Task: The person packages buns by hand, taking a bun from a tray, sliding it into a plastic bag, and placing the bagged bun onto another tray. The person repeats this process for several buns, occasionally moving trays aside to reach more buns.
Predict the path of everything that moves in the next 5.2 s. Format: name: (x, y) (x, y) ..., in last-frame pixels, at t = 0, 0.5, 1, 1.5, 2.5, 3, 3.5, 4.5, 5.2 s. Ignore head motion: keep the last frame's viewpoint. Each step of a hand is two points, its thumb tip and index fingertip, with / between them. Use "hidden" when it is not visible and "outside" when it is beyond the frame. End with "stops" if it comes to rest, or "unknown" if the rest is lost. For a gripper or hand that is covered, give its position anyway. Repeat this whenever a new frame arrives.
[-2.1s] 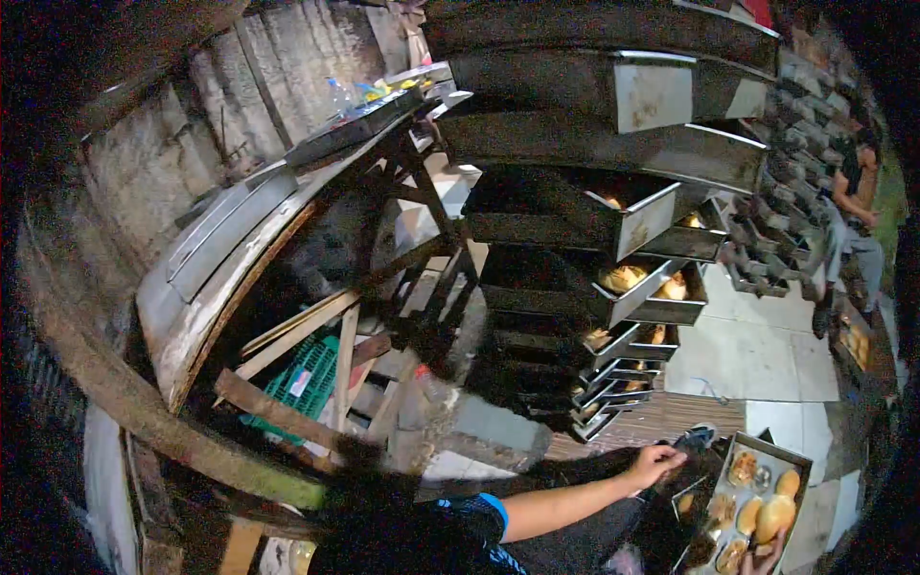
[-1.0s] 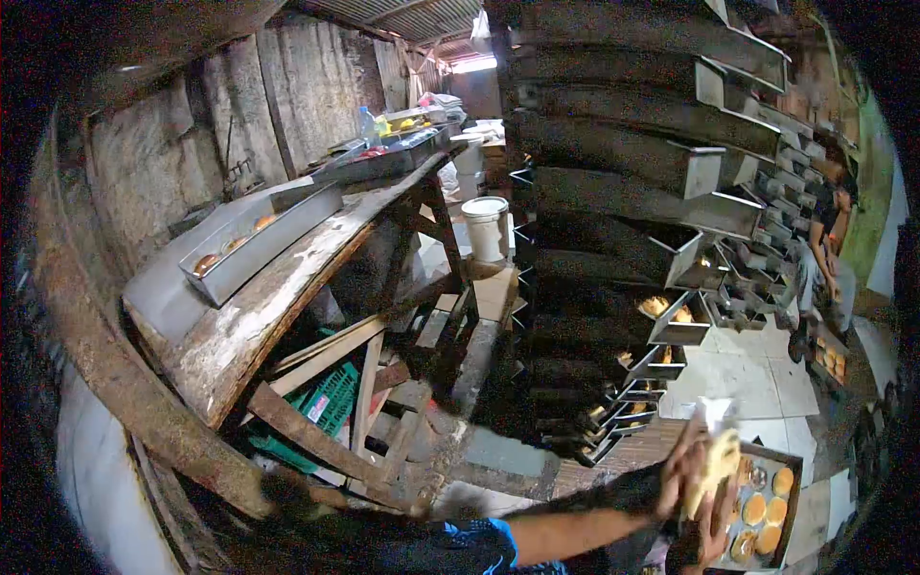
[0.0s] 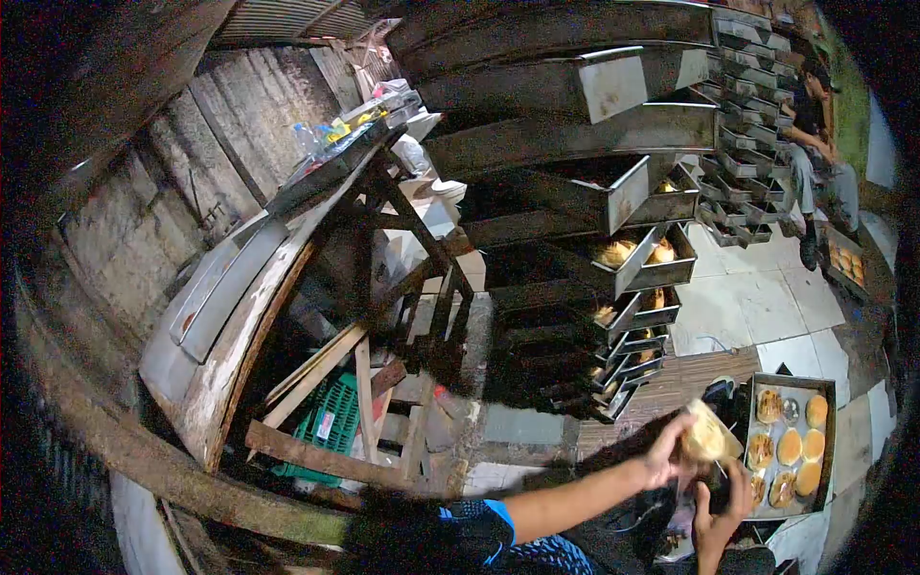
round golden bun: (704, 434) (700, 488) (671, 453) (629, 479) (795, 411) stops
round golden bun: (808, 479) (808, 479) (808, 479) (808, 479) (808, 479) (808, 479) (803, 493) (725, 499) (715, 426)
clear printed plastic bag: (706, 437) (699, 490) (671, 450) (628, 477) (795, 411) stops
clear printed plastic bag: hidden hidden hidden hidden (664, 535) (706, 467) (687, 473) (693, 480) (692, 427)
left hand: (690, 416)/(710, 426) (685, 442)/(691, 435) (698, 417)/(696, 416) (649, 451)/(651, 447) (700, 515)/(701, 513) (719, 436)/(716, 434) (696, 412)/(696, 413) (714, 436)/(713, 435) (718, 416)/(746, 413)
right hand: (711, 487)/(720, 476) (746, 473)/(750, 467) (731, 425)/(732, 431) (707, 486)/(709, 485) (707, 529)/(712, 524) (769, 492)/(769, 491) (820, 483)/(813, 484) (737, 515)/(748, 494) (687, 531)/(695, 516)

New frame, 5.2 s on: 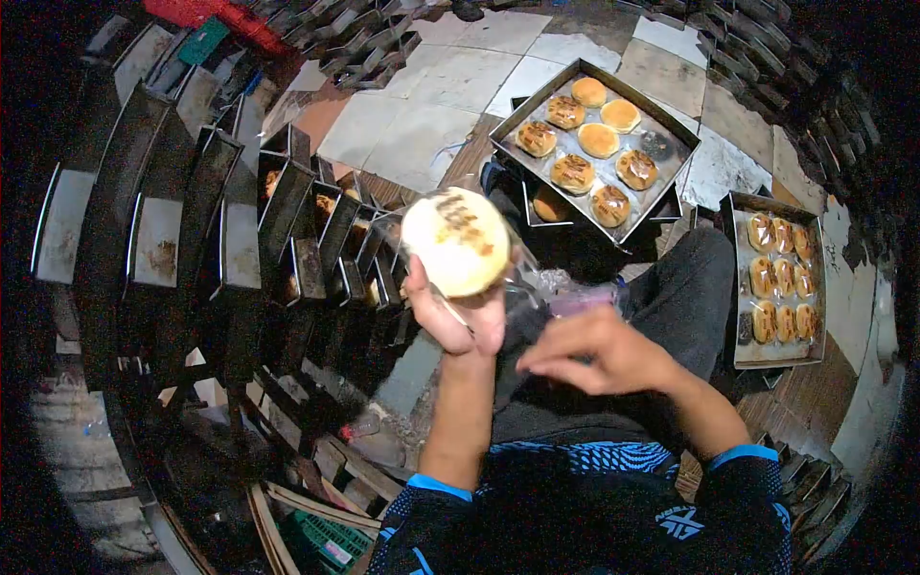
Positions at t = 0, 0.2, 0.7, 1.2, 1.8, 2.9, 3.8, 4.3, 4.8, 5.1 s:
round golden bun: (456, 241) (494, 247) (535, 297) (486, 276) (507, 317) hidden (663, 142) stops
round golden bun: (598, 139) (598, 139) (598, 139) (598, 139) (598, 139) (598, 139) (597, 141) (589, 146) (609, 254) (578, 280)
clear printed plastic bag: (460, 252) (492, 256) (528, 301) (493, 284) (511, 324) hidden (663, 142) stops
clear printed plastic bag: hidden hidden hidden hidden hidden (583, 300) (494, 249) (504, 217) (523, 273) (534, 276)
left hand: (411, 258)/(449, 209) (455, 240)/(491, 213) (498, 283)/(504, 256) (441, 280)/(436, 269) (449, 332)/(447, 328) (575, 284)/(572, 283) (454, 234)/(455, 237) (456, 212)/(460, 215) (461, 237)/(466, 238) (462, 257)/(464, 258)
right hand: (543, 365)/(529, 347) (525, 368)/(525, 352) (563, 264)/(565, 254) (517, 250)/(518, 245) (535, 298)/(545, 316) (594, 289)/(593, 278) (603, 127)/(601, 133) (614, 137)/(600, 138) (651, 246)/(625, 232) (630, 271)/(602, 258)

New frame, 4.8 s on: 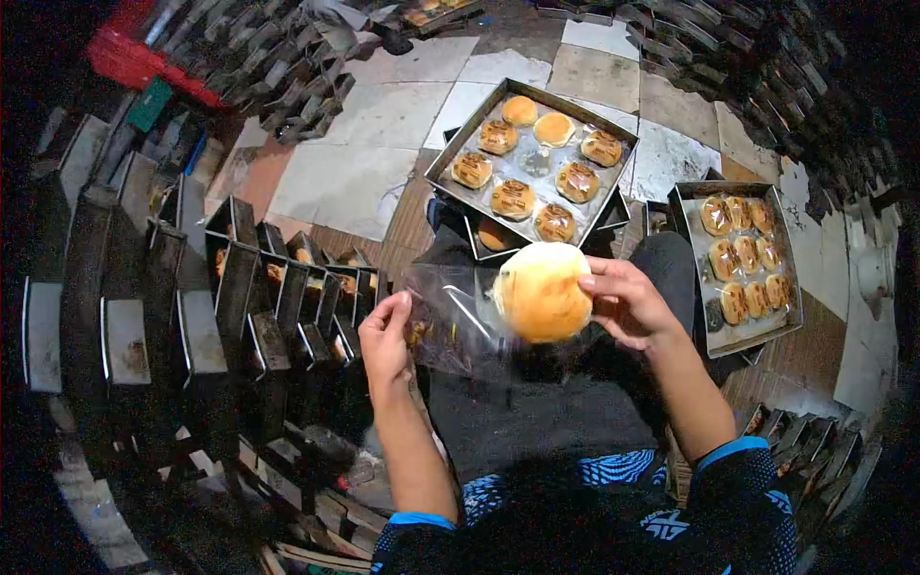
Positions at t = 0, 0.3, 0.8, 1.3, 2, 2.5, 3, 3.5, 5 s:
round golden bun: (543, 292) (513, 321) (507, 309) (443, 281) (445, 301) (457, 341) (439, 301) (443, 358) (540, 155)
clear printed plastic bag: (467, 319) (469, 316) (469, 308) (453, 282) (453, 311) (468, 343) (450, 302) (450, 361) (540, 155)
left hand: (400, 295)/(407, 294) (404, 316)/(406, 316) (415, 314)/(411, 308) (417, 311)/(449, 261) (401, 309)/(439, 279) (393, 356)/(383, 345) (379, 316)/(379, 314) (394, 376)/(391, 377) (416, 274)/(414, 274)
right hand: (584, 278)/(558, 266) (565, 308)/(536, 297) (552, 310)/(523, 291) (486, 373)/(462, 336) (500, 348)/(499, 330) (466, 306)/(463, 296) (427, 259)/(437, 265) (454, 333)/(448, 319) (512, 219)/(510, 215)

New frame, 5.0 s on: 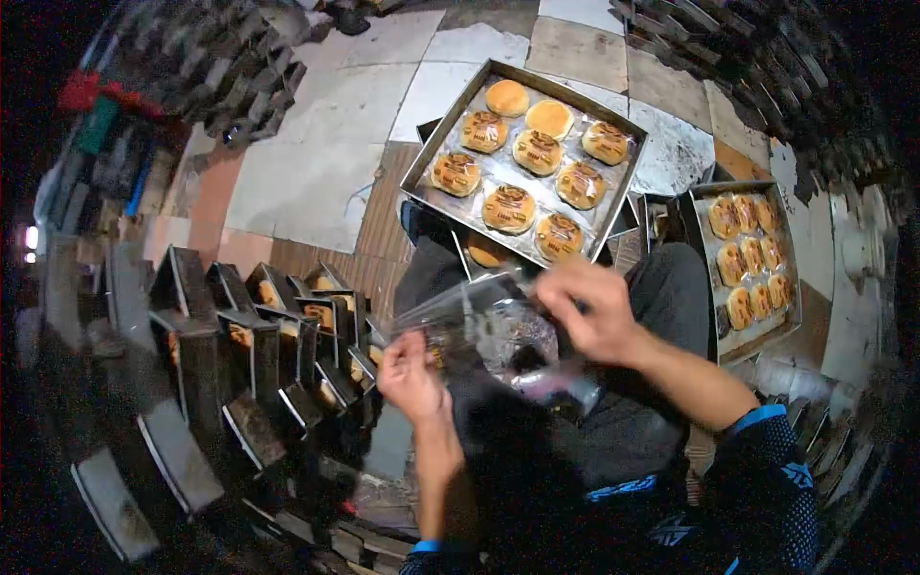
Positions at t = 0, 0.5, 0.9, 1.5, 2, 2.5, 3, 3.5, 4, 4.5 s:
round golden bun: (549, 119) (559, 116) (566, 209) (469, 387) (418, 394) (524, 446) (453, 406) (478, 411) (475, 304) (557, 118)
clear printed plastic bag: (471, 319) (487, 357) (470, 297) (470, 361) (423, 383) (520, 420) (458, 399) (480, 408) (475, 303) (557, 118)
left hand: (415, 337)/(411, 336) (377, 351)/(390, 344) (404, 320)/(407, 321) (453, 435)/(457, 377) (380, 437)/(408, 384) (477, 487)/(466, 452) (413, 442)/(406, 443) (443, 476)/(434, 466) (360, 402)/(375, 402) (538, 381)/(537, 366)
right hand: (549, 285)/(542, 276) (537, 90)/(559, 97) (617, 203)/(590, 193) (532, 484)/(503, 475) outside/(579, 574) (546, 444)/(540, 438) (479, 405)/(479, 399) (512, 398)/(524, 409) (479, 302)/(480, 278) (571, 281)/(571, 279)

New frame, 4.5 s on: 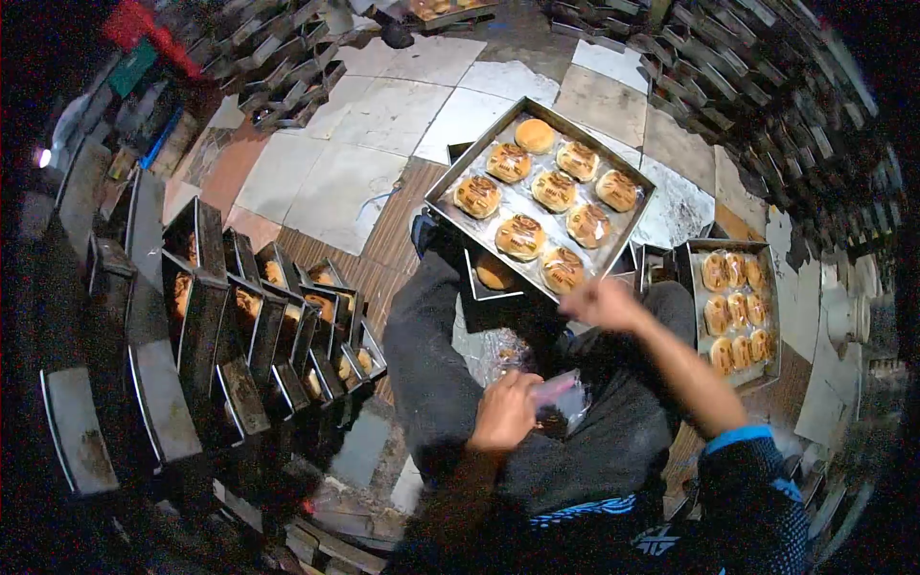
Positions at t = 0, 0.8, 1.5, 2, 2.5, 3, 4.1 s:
round golden bun: (535, 135) (535, 135) (527, 134) (560, 147) (516, 405) (503, 434) (446, 409)
clear printed plastic bag: hidden (559, 379) (423, 282) (423, 279) (509, 406) (522, 485) (445, 420)
left hand: (534, 392)/(534, 378) (543, 385)/(532, 348) (381, 334)/(391, 329) (389, 315)/(394, 317) (435, 393)/(458, 326) (434, 429)/(478, 376) (416, 421)/(407, 417)
right hand: (573, 305)/(573, 304) (579, 379)/(578, 369) (523, 124)/(538, 116) (570, 146)/(572, 148) (530, 446)/(515, 414) (543, 508)/(533, 500) (498, 387)/(501, 381)

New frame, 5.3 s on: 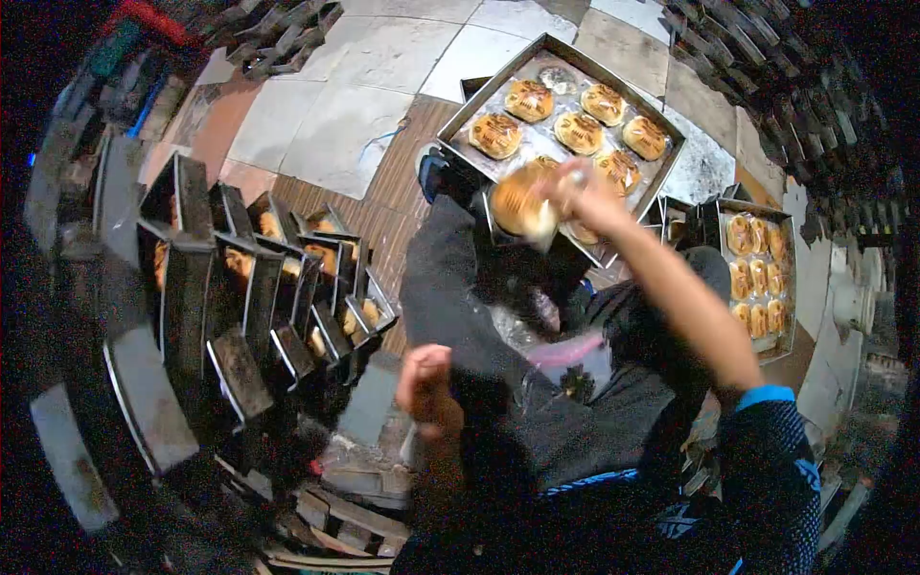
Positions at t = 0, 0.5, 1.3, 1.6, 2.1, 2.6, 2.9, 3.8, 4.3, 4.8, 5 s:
round golden bun: (529, 101) (529, 101) (750, 187) (747, 234) (751, 244) stops
round golden bun: (644, 138) (644, 138) (820, 255) (807, 289) (797, 276) stops
round golden bun: (579, 134) (579, 134) (786, 237) (775, 278) stops
round golden bun: (602, 103) (602, 103) (795, 217) (789, 253) (782, 245) stops
round golden bun: (525, 198) (539, 62) (784, 188) (773, 218) (764, 208) stops
round golden bun: (516, 212) (516, 212) (516, 212) (516, 212) (516, 212) (516, 212) (516, 212) (516, 212) (515, 213) (576, 293) (574, 378)
clear printed plastic bag: (529, 101) (529, 101) (750, 187) (747, 234) (751, 244) stops
clear printed plastic bag: (644, 138) (644, 138) (820, 255) (807, 289) (797, 276) stops
clear printed plastic bag: (579, 134) (579, 134) (786, 237) (775, 278) stops
clear printed plastic bag: (602, 103) (602, 103) (795, 217) (789, 253) (782, 245) stops
clear printed plastic bag: (525, 201) (539, 62) (784, 188) (773, 218) (764, 208) stops
clear printed plastic bag: hidden hidden hidden hidden hidden (588, 372) (588, 376) (549, 324) (481, 352) (518, 307) (527, 363)
square metal baking tray: (565, 147) (563, 148) (771, 236) (766, 281) stops
left hand: (439, 353)/(438, 353) (451, 325)/(445, 334) (505, 356)/(494, 360) (504, 344)/(497, 344) (580, 364)/(574, 351) (579, 358)/(571, 354) (583, 362)/(577, 355) (474, 314)/(477, 311) (409, 313)/(407, 315) (455, 297)/(458, 296) (462, 372)/(475, 296)
right hand: (541, 183)/(549, 174) (610, 230)/(613, 231) (813, 354)/(808, 360) (786, 384)/(787, 392) (755, 356)/(757, 350) (605, 368)/(604, 354) (609, 369)/(609, 353) (626, 317)/(624, 308) (499, 195)/(514, 190) (607, 299)/(587, 273) (597, 413)/(597, 376)

